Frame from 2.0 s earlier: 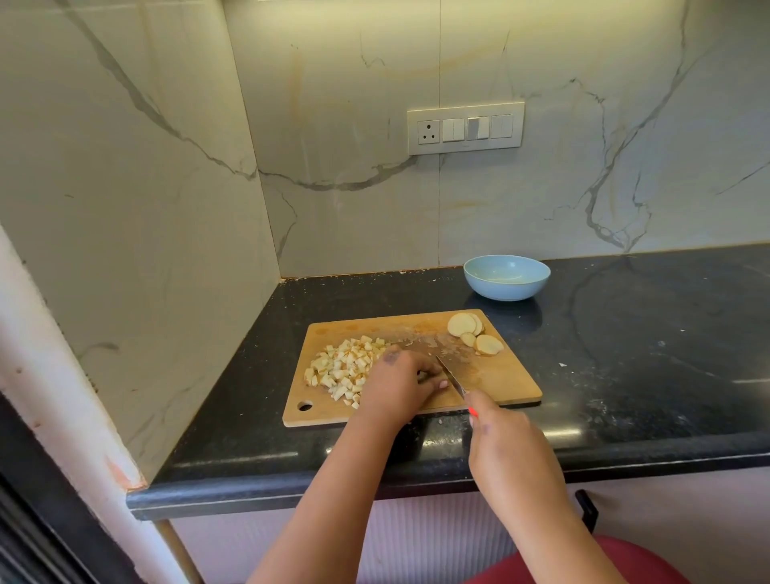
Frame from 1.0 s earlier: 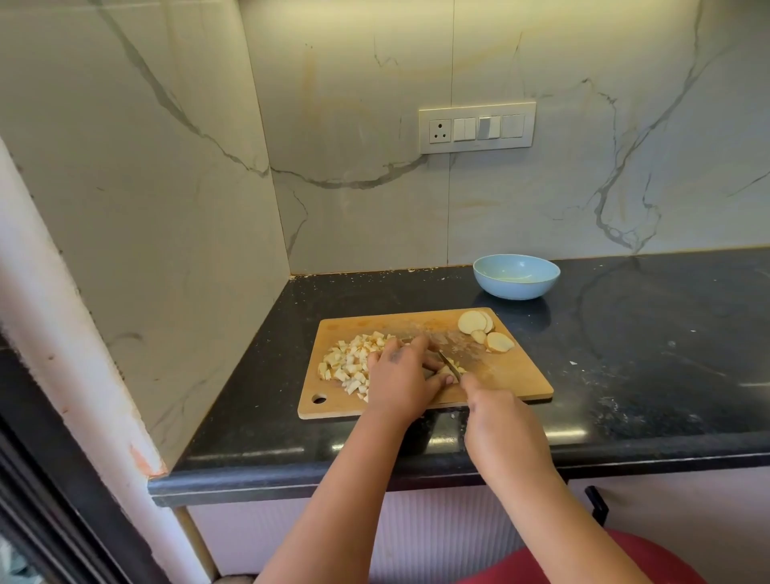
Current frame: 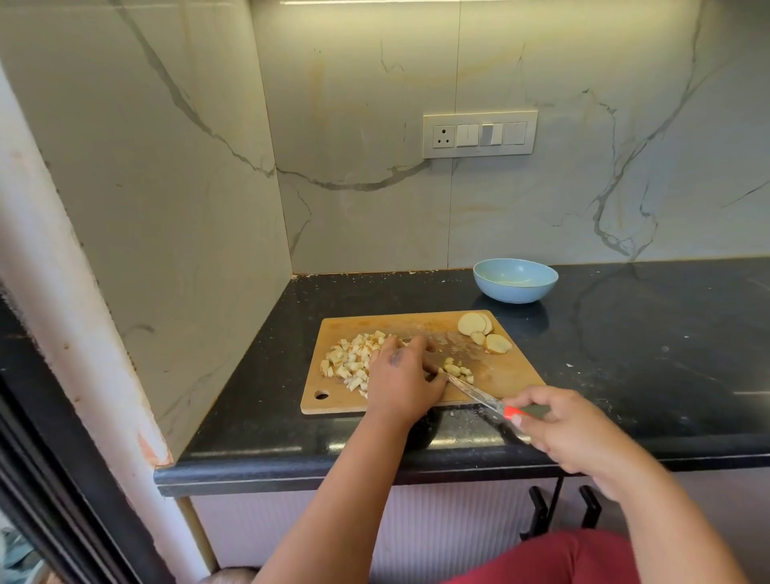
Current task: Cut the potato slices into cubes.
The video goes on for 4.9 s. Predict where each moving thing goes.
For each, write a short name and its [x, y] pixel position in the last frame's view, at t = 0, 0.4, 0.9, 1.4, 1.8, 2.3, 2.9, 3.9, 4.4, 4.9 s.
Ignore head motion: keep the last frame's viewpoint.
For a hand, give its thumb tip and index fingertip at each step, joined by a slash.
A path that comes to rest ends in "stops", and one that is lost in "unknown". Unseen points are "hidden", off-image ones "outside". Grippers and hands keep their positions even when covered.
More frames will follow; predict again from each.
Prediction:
knife with orange-red handle: [498, 406] [485, 322] [483, 327] [482, 330] [507, 321] [546, 318] [531, 315] [508, 382] [498, 389] [480, 380]
bunch of cut potato pieces: [457, 371] [457, 371] [467, 371] [433, 363] [406, 356] hidden hidden hidden hidden hidden
large potato slices: [497, 343] [497, 343] [497, 343] [497, 343] [497, 343] [497, 343] [488, 327] [462, 369] stops
left hand: [446, 367]/[433, 345] [428, 371]/[428, 359] [479, 369]/[469, 367] [419, 337]/[420, 336] [412, 309]/[405, 316] [493, 329]/[500, 316] [489, 327]/[495, 312] [468, 368]/[454, 356] stops
right hand: [510, 414]/[501, 409] [492, 327]/[485, 322] [498, 336]/[488, 330] [494, 338]/[484, 332] [517, 331]/[508, 323] [557, 329]/[547, 316] [543, 326]/[532, 312] [516, 397]/[505, 380] [510, 391]/[495, 380] [498, 389]/[477, 378]

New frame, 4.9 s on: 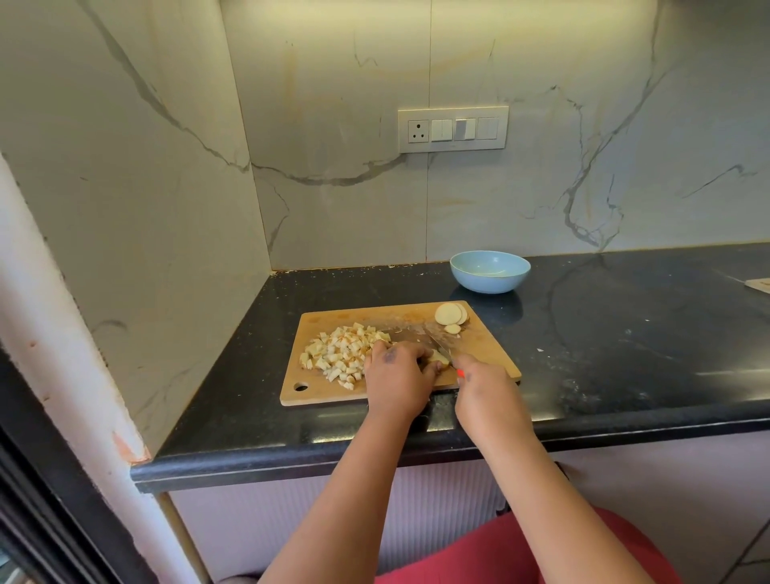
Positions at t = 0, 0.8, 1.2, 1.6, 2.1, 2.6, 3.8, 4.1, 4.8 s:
knife with orange-red handle: [455, 366] [459, 376] [449, 365] [457, 374] [443, 365] [455, 362] [484, 388] [495, 349] [483, 329]
left hand: [439, 353]/[429, 347] [437, 354]/[427, 346] [436, 353]/[427, 347] [428, 351]/[422, 343] [427, 352]/[426, 348] [424, 351]/[424, 347] [427, 351]/[419, 346] [420, 349]/[417, 343] [450, 359]/[419, 338]
right hand: [471, 374]/[452, 365] [469, 385]/[452, 373] [466, 376]/[448, 365] [461, 381]/[450, 367] [461, 381]/[443, 369] [463, 371]/[452, 359] [488, 393]/[482, 393] [503, 354]/[493, 345] [488, 339]/[480, 327]

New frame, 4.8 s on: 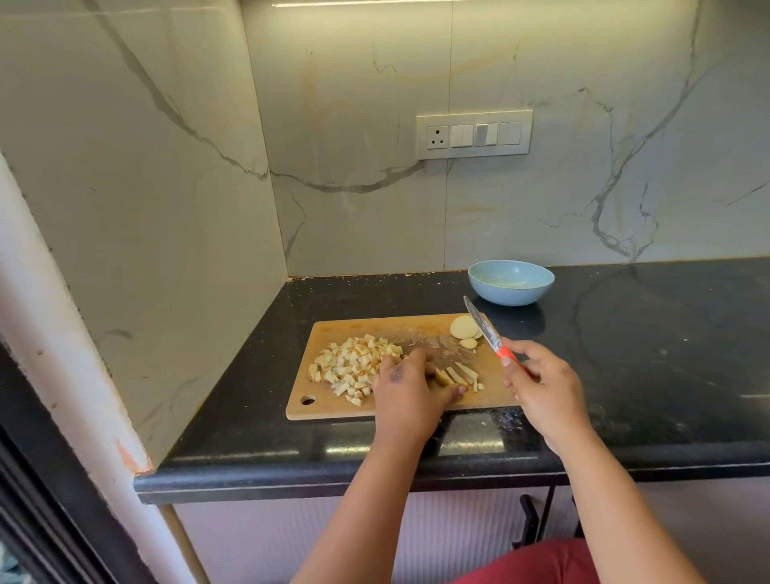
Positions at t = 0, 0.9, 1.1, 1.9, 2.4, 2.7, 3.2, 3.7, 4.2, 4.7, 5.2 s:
knife with orange-red handle: [499, 346] [499, 343] [499, 345] [500, 344] [504, 342] [507, 341] [506, 342] [507, 342] [510, 339] [518, 393] [494, 395]
large potato slices: [457, 377] [464, 374] [467, 375] [469, 371] [463, 373] [469, 362] [454, 371] [457, 375] [464, 372] [458, 371] [457, 373]
left hand: [463, 377]/[431, 352] [491, 383]/[452, 349] [484, 375]/[462, 363] [477, 347]/[465, 352] [436, 339]/[434, 339] [477, 357]/[443, 348] [451, 372]/[467, 358] [459, 354]/[471, 352] [467, 366]/[466, 361] [470, 376]/[454, 345] [459, 372]/[456, 361]
right hand: [505, 356]/[497, 344] [506, 355]/[498, 339] [506, 355]/[499, 340] [507, 355]/[499, 340] [511, 354]/[505, 338] [512, 354]/[507, 337] [512, 354]/[506, 338] [512, 353]/[508, 338] [514, 350]/[511, 333] [526, 406]/[512, 392] [499, 404]/[486, 385]

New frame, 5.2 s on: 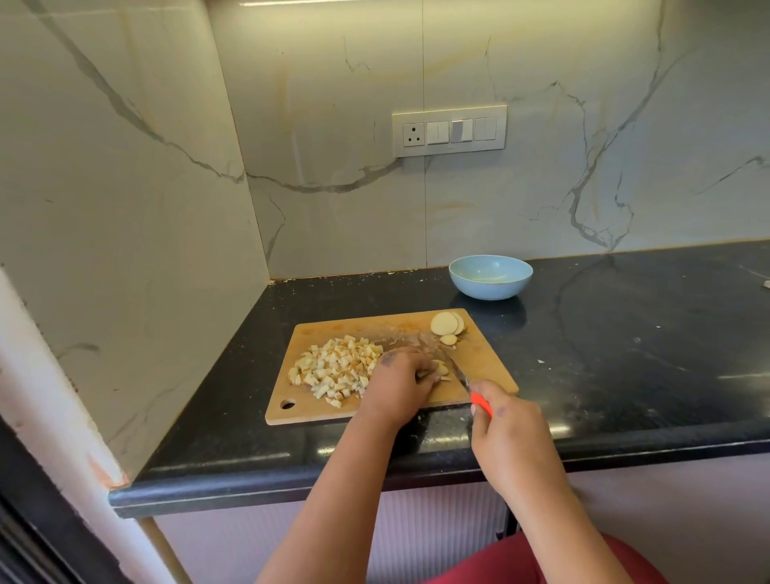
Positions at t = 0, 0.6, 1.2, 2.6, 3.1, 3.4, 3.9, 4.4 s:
knife with orange-red handle: [470, 391] [442, 368] [454, 387] [471, 406] [449, 393] [441, 385] [470, 384] [446, 398]
left hand: [439, 370]/[436, 359] [435, 370]/[433, 364] [431, 370]/[428, 363] [431, 368]/[427, 367] [423, 371]/[422, 364] [423, 370]/[422, 366] [419, 370]/[421, 367] [411, 376]/[416, 368]
right hand: [475, 400]/[463, 382] [464, 391]/[443, 376] [462, 395]/[450, 384] [488, 415]/[474, 407] [457, 399]/[452, 397] [457, 397]/[438, 383] [478, 394]/[473, 392] [454, 407]/[447, 405]

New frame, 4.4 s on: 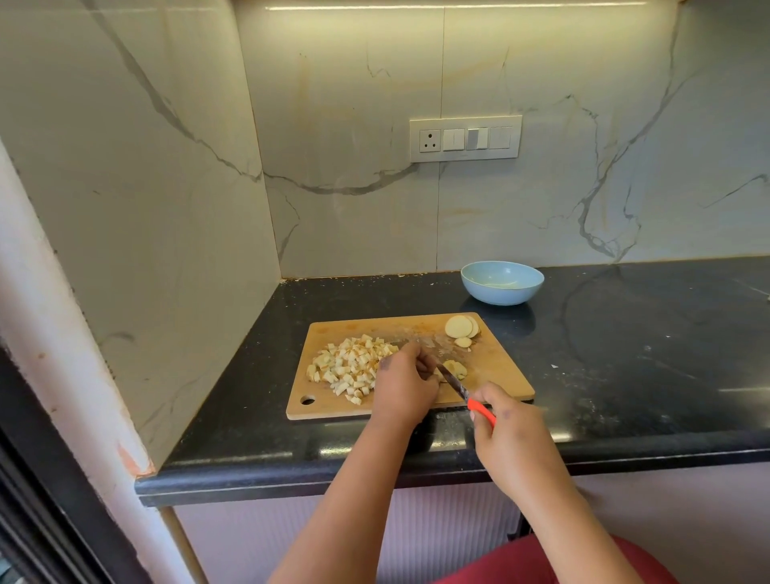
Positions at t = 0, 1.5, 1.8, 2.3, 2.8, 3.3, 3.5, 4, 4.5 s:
knife with orange-red handle: [467, 397] [488, 342] [497, 338] [500, 338] [494, 340] [497, 341] [494, 341] [508, 336] [507, 335]
large potato slices: [452, 370] [449, 371] [449, 371] [454, 368] [392, 349] [392, 355] [392, 355] hidden hidden
left hand: [429, 376]/[434, 368] [408, 359]/[409, 357] [382, 322]/[398, 313] [453, 358]/[444, 367] [377, 315]/[385, 317] [404, 305]/[380, 333] [390, 319]/[384, 318] [459, 336]/[448, 334] [469, 339]/[459, 334]
right hand: [475, 407]/[468, 404] [493, 355]/[488, 347] [501, 349]/[497, 340] [504, 348]/[501, 339] [499, 354]/[496, 345] [500, 352]/[497, 344] [499, 353]/[497, 346] [509, 346]/[509, 338] [509, 346]/[508, 337]

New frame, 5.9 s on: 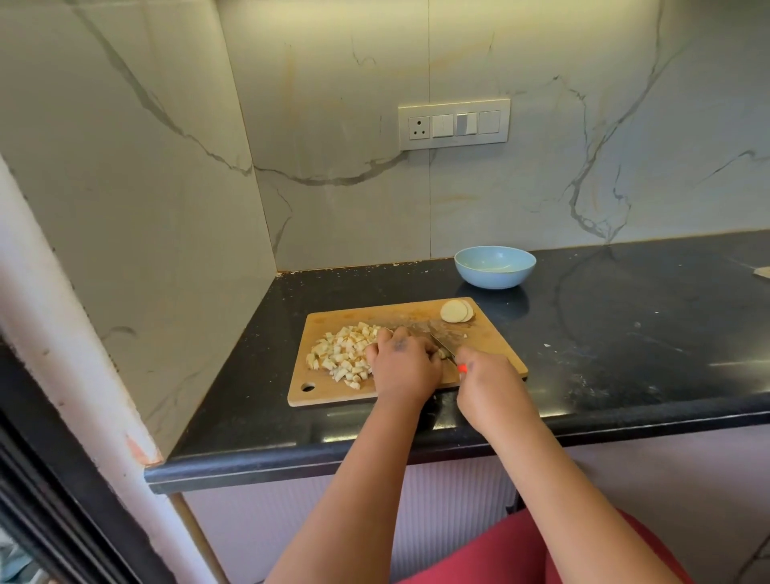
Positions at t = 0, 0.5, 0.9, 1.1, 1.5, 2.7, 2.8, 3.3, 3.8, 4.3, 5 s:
knife with orange-red handle: [456, 362] [488, 359] [467, 372] [457, 359] [485, 365] [460, 372] [460, 372] [462, 372] [461, 373] [458, 373] [487, 351]
right hand: [472, 377]/[457, 372] [503, 368]/[493, 362] [482, 389]/[471, 378] [483, 372]/[467, 361] [504, 360]/[497, 358] [469, 382]/[459, 371] [471, 382]/[461, 373] [473, 381]/[463, 373] [471, 382]/[461, 376] [470, 383]/[458, 372] [503, 351]/[490, 352]

